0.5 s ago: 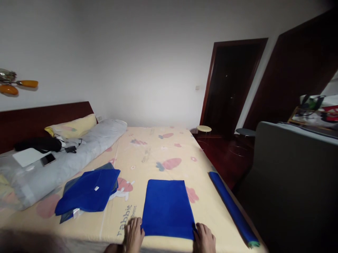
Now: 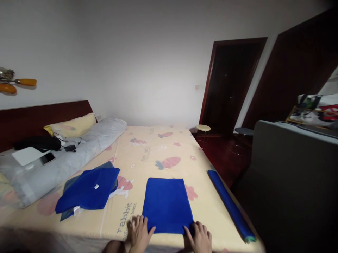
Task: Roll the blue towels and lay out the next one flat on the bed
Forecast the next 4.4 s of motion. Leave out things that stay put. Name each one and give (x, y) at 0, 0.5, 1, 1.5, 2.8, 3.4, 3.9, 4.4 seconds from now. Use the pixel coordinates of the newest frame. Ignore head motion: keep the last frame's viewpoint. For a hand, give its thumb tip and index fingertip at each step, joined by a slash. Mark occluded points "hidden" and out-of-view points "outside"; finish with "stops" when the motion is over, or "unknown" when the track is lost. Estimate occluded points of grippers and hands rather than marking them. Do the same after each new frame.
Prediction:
left hand: (151, 225)/(147, 218) (163, 226)/(160, 218) (148, 226)/(151, 223) (139, 234)/(148, 225) (148, 223)/(147, 220) (160, 225)/(161, 218) (143, 231)/(149, 223) (143, 224)/(149, 217)
right hand: (188, 230)/(191, 226) (177, 225)/(178, 223) (188, 228)/(187, 227) (197, 240)/(190, 228) (186, 225)/(188, 225) (176, 226)/(173, 225) (192, 237)/(185, 224) (191, 227)/(188, 220)

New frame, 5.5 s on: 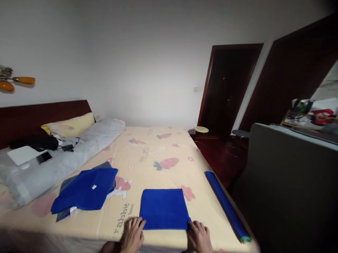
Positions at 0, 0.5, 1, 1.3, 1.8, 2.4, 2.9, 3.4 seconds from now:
blue towel: (164, 209) (163, 211) (163, 212) (163, 211) (163, 211) (162, 218) stops
left hand: (140, 232)/(146, 221) (138, 225)/(144, 216) (148, 223)/(154, 214) (156, 230)/(160, 217) (139, 227)/(146, 216) (140, 222)/(145, 212) (154, 228)/(161, 213) (155, 225)/(160, 210)
right hand: (191, 232)/(188, 222) (190, 227)/(186, 220) (180, 222)/(174, 215) (171, 229)/(166, 218) (187, 225)/(180, 215) (185, 219)/(178, 209) (169, 227)/(164, 214) (171, 225)/(166, 211)

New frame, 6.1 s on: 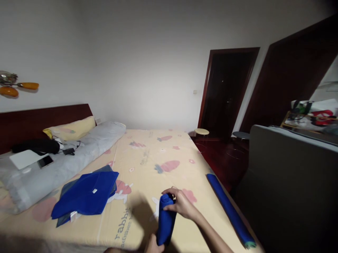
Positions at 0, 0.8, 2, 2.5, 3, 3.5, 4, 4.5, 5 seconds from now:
blue towel: (166, 219) (220, 194) hidden (216, 204) stops
blue towel: (88, 193) (88, 193) (89, 192) (87, 192) (91, 192) (142, 218) (149, 227) (159, 235) (170, 226)
left hand: (165, 238)/(162, 230) (164, 245)/(162, 230) (101, 214)/(104, 211) (97, 206)/(100, 205) (118, 184)/(117, 185) (173, 216)/(173, 210) (176, 212)/(176, 211) (172, 207)/(172, 213) (163, 207)/(160, 202)
right hand: (164, 212)/(162, 196) (217, 182)/(210, 180) unknown

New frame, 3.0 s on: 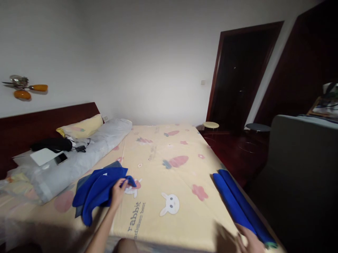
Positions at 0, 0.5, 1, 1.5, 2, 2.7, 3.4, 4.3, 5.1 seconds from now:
blue towel: (103, 188) (155, 217) (163, 229) (174, 239) (186, 231) (182, 206) (175, 211) (174, 192) (172, 166)
left hand: (128, 180)/(127, 181) (185, 213)/(185, 207) (188, 211)/(188, 209) (184, 205)/(184, 210) (174, 205)/(171, 199) (142, 188)/(142, 187) (127, 182)/(127, 183) (117, 171)/(117, 173) unknown
right hand: (236, 233)/(233, 228) (178, 216)/(175, 220) (183, 210)/(186, 215) (183, 214)/(191, 218) (203, 200)/(205, 204) (213, 193)/(210, 191) (216, 201)/(219, 204) (239, 177)/(235, 179) (226, 154)/(224, 154)

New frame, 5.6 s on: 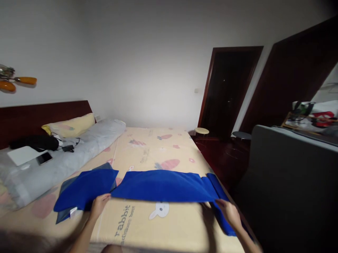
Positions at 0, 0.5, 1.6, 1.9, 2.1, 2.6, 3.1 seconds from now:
blue towel: (163, 186) (162, 209) (161, 213) (162, 206) (163, 205) stops

